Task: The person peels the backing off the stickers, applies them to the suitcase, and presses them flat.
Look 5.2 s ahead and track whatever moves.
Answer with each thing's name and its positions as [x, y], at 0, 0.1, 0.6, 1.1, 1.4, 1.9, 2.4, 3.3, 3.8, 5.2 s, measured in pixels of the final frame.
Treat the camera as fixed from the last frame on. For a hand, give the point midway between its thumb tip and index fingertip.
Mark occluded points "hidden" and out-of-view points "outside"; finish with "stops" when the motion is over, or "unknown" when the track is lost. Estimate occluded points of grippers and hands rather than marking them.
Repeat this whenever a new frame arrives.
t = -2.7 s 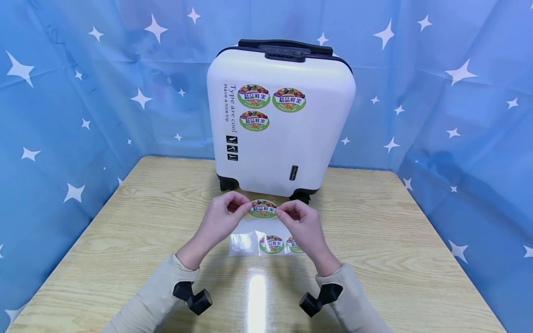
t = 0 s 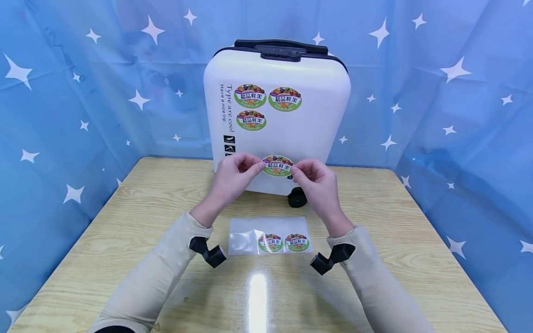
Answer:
oval fruit sticker: [277, 166] [278, 165] [280, 159] [281, 151] [281, 148] [281, 139] [282, 135] [283, 127] stops
left hand: [270, 165] [270, 163] [273, 159] [274, 152] [273, 147] [273, 137] [274, 134] [276, 124] stops
right hand: [300, 170] [301, 168] [302, 160] [303, 154] [303, 149] [303, 141] [303, 137] [304, 128] [303, 126] [306, 131]

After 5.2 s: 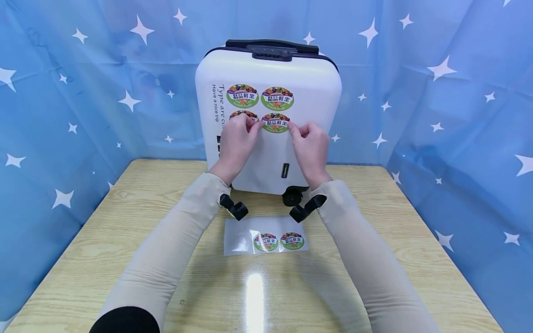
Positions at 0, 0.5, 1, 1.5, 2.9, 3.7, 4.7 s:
left hand: [267, 125] [270, 128] [278, 119] [278, 126] [274, 121] [272, 134] [273, 154]
right hand: [298, 130] [294, 133] [288, 123] [286, 134] [289, 129] [287, 142] [284, 158]

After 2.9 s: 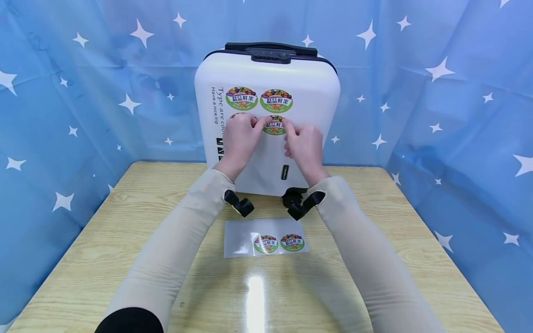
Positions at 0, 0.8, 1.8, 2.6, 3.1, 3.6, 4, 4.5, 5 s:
left hand: [273, 123] [271, 136] [272, 156] [269, 172] [269, 183] [267, 194] [264, 204] [262, 217] [256, 231]
right hand: [288, 131] [287, 143] [283, 159] [280, 169] [281, 180] [282, 190] [280, 199] [278, 213] [276, 228]

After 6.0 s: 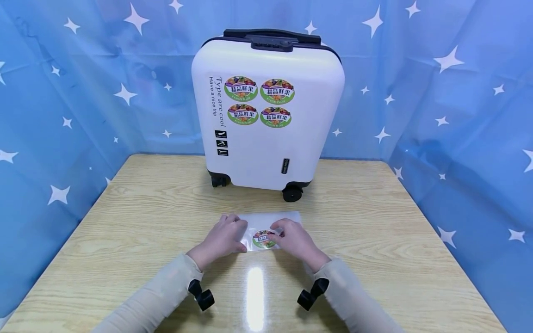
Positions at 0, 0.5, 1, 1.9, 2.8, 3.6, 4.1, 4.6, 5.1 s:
oval fruit sticker: [264, 239] [266, 231] [268, 224] stops
translucent sticker backing sheet: [264, 231] [265, 226] [266, 221] [269, 215] [263, 218] stops
left hand: [254, 238] [255, 232] [259, 226] [265, 227] [267, 227] [266, 225] [265, 226] stops
right hand: [275, 233] [274, 233] [273, 228] [273, 223] [273, 223] [269, 226] [271, 227] [275, 227] [277, 227]

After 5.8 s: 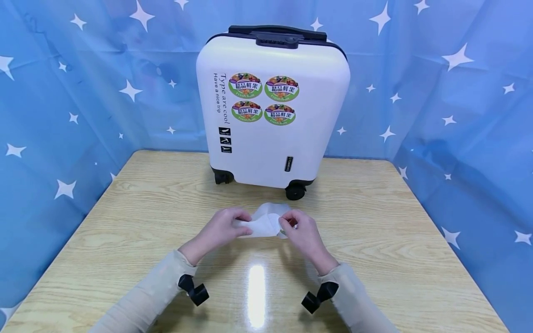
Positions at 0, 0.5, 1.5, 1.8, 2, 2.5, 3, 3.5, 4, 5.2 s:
oval fruit sticker: [275, 222] [280, 220] [288, 214] [286, 214] [284, 214] [282, 211] [276, 210] [268, 211] [263, 211] [264, 211]
translucent sticker backing sheet: [266, 221] [265, 222] [262, 225] [261, 227] stops
left hand: [258, 228] [255, 229] [250, 232] [249, 233] [248, 232] [251, 224] [260, 215] [264, 208] stops
right hand: [287, 222] [293, 220] [305, 213] [302, 213] [301, 212] [299, 209] [292, 210] [284, 210] [276, 214] [273, 218]

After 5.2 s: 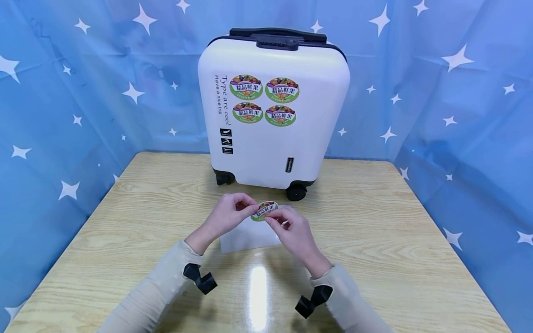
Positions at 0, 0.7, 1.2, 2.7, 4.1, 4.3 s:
oval fruit sticker: [265, 211] [261, 214] [261, 214] [263, 202] [252, 169] [251, 167]
left hand: [265, 208] [261, 210] [261, 210] [256, 201] [245, 168] [243, 164]
right hand: [274, 219] [282, 212] [280, 214] [282, 205] [272, 172] [271, 169]

